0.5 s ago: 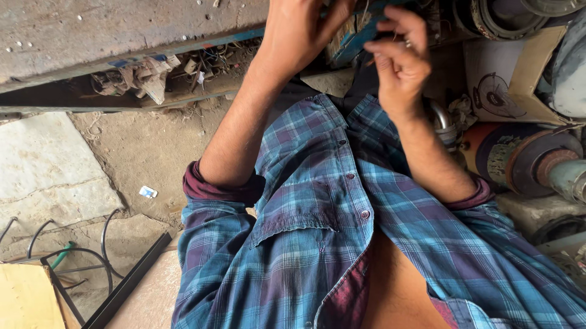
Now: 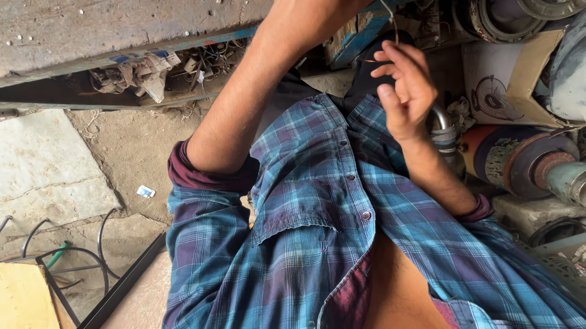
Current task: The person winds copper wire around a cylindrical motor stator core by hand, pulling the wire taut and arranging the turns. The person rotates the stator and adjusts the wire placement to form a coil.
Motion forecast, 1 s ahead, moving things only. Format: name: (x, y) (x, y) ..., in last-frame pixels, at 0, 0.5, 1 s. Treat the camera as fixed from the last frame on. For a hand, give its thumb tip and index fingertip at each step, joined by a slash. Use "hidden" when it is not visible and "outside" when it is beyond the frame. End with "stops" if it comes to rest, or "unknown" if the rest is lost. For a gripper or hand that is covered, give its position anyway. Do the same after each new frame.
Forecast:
thin copper wire lead: (396, 35) (378, 32) (375, 35)
right hand: (386, 78)/(388, 53) (387, 56)/(402, 31) (396, 62)/(398, 47)

